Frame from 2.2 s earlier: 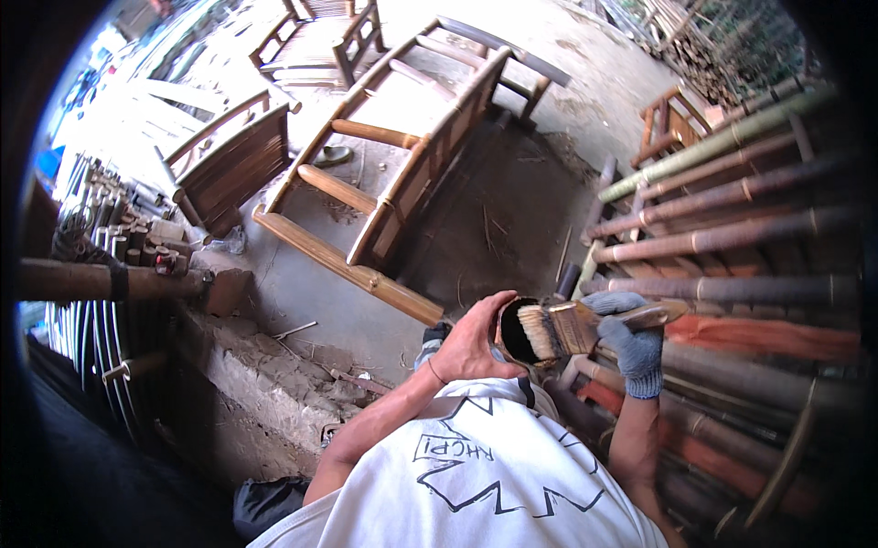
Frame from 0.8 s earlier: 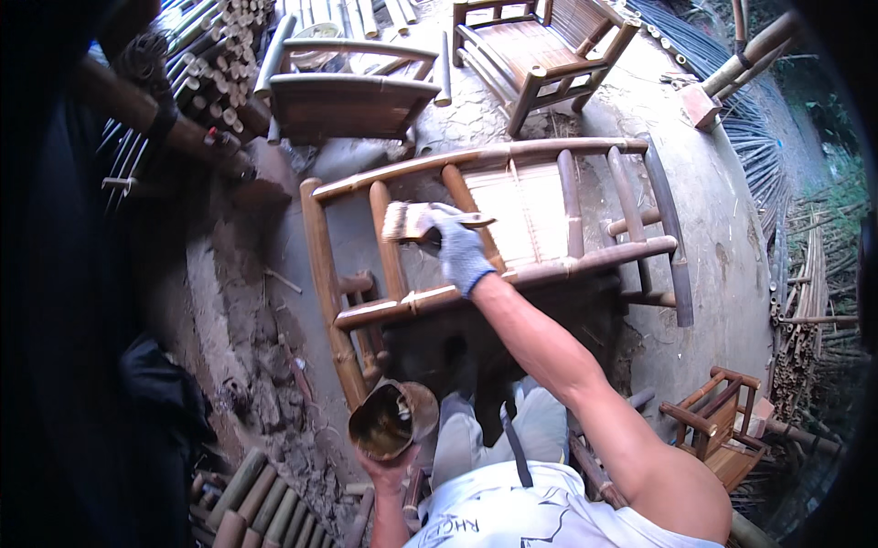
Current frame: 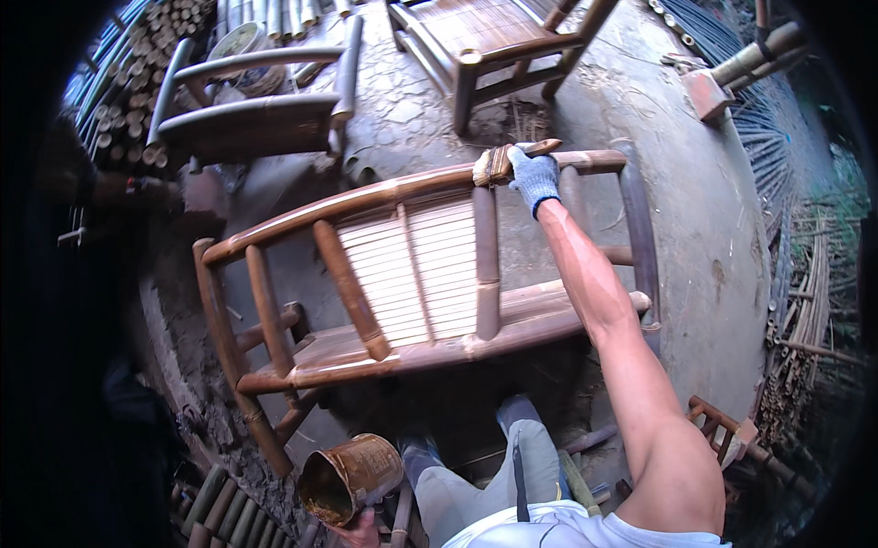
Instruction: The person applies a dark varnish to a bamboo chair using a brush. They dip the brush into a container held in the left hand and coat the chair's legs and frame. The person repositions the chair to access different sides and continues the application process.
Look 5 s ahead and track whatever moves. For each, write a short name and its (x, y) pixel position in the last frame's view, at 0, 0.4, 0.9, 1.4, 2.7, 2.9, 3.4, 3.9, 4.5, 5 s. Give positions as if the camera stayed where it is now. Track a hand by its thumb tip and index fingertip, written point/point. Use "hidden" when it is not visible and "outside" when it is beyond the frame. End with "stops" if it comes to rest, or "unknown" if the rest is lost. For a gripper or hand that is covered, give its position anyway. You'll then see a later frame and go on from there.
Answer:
wooden-handled paintbrush: (510, 160) (628, 161) (426, 145) (469, 167) (580, 181) (567, 243) (636, 267) (565, 188) (512, 247) (495, 283)
stained varnish can: (351, 478) (377, 460) (377, 488) (347, 477) (392, 483) (386, 489) (381, 480) (379, 485) (358, 457) (364, 434)
left hand: (360, 512)/(316, 487) (384, 489)/(338, 474) (391, 517)/(352, 505) (367, 488)/(329, 476) (408, 515)/(365, 500) (406, 518)/(363, 507) (396, 514)/(357, 495) (395, 517)/(349, 501) (383, 482)/(327, 472) (389, 457)/(338, 446)
right hand: (509, 148)/(512, 150) (637, 156)/(640, 160) (420, 151)/(426, 147) (471, 152)/(468, 160) (571, 183)/(569, 176) (568, 259)/(565, 257) (633, 263)/(632, 267) (567, 195)/(556, 187) (508, 250)/(504, 242) (502, 289)/(494, 288)

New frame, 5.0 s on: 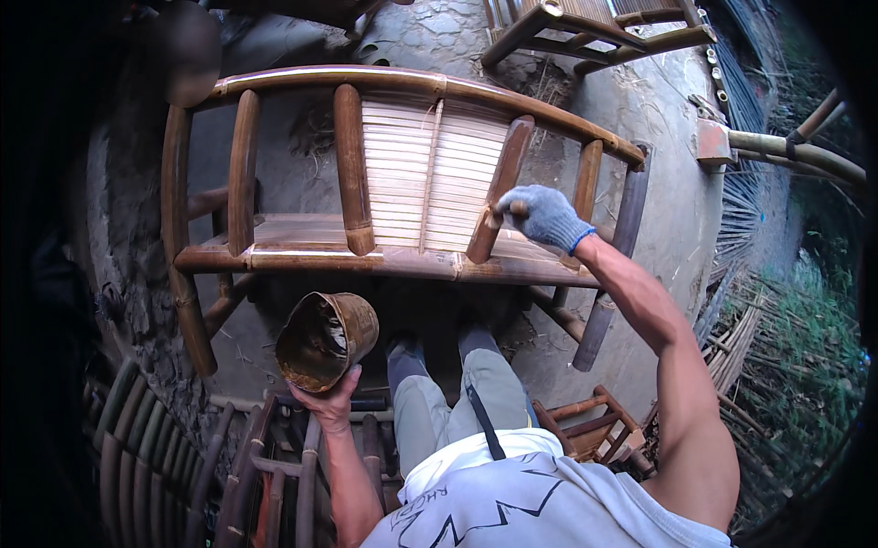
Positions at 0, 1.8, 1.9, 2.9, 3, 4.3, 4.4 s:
wooden-handled paintbrush: (505, 211) (573, 158) (588, 156) (638, 173) (636, 187) (552, 367) (551, 368)
stained varnish can: (327, 341) (358, 333) (352, 337) (363, 343) (361, 345) (513, 363) (512, 365)
left hand: (354, 372)/(290, 353) (377, 365)/(309, 355) (368, 369)/(307, 362) (381, 378)/(323, 368) (378, 377)/(320, 368) (509, 390)/(512, 320) (509, 391)/(512, 321)
right hand: (510, 219)/(502, 216) (574, 164)/(567, 150) (587, 157)/(588, 144) (640, 178)/(634, 173) (636, 197)/(631, 192) (539, 374)/(538, 356) (538, 375)/(537, 357)

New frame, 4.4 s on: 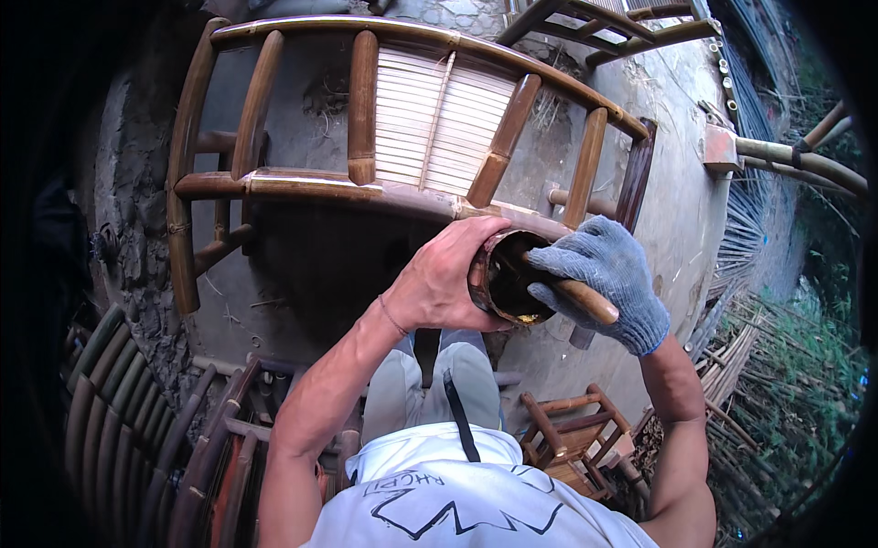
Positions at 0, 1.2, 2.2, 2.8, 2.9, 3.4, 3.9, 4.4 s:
wooden-handled paintbrush: (556, 278) (661, 161) (650, 96) (645, 218) (628, 266) (620, 285) (599, 290) (595, 369)
stained varnish can: (512, 277) (522, 280) (519, 279) (483, 285) (464, 287) (425, 325) (370, 348) (413, 334)
left hand: (506, 315)/(513, 220) (530, 321)/(506, 243) (543, 318)/(488, 251) (502, 331)/(446, 267) (479, 335)/(420, 281) (434, 370)/(388, 312) (380, 387)/(331, 347) (421, 375)/(383, 324)
right hand: (541, 289)/(540, 261) (657, 163)/(657, 157) (645, 91)/(645, 93) (654, 213)/(650, 216) (639, 260)/(636, 263) (615, 295)/(618, 283) (593, 296)/(593, 293) (594, 369)/(594, 365)

